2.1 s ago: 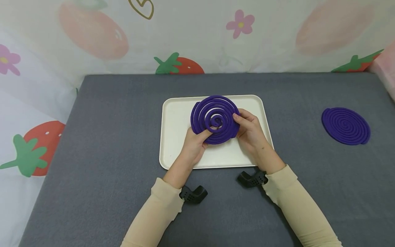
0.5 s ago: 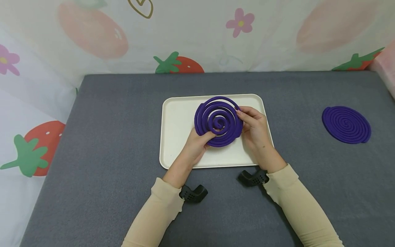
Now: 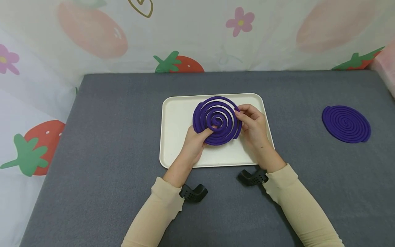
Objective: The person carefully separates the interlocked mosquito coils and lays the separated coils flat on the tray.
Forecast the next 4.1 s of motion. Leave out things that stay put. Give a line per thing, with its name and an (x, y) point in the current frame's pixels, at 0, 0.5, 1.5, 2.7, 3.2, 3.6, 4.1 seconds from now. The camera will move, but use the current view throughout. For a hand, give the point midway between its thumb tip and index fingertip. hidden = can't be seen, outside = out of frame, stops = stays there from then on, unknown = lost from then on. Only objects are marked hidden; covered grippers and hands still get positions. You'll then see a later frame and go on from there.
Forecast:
purple mosquito coil: (216, 123) (213, 122) (216, 124) (220, 125) (217, 124) (209, 119) (202, 115)
purple mosquito coil: (218, 119) (217, 119) (221, 120) (225, 117) (230, 112) (231, 109) (234, 108)
left hand: (212, 124) (211, 122) (213, 128) (216, 128) (215, 128) (208, 124) (200, 120)
right hand: (232, 112) (227, 115) (230, 114) (233, 111) (239, 107) (241, 106) (243, 106)

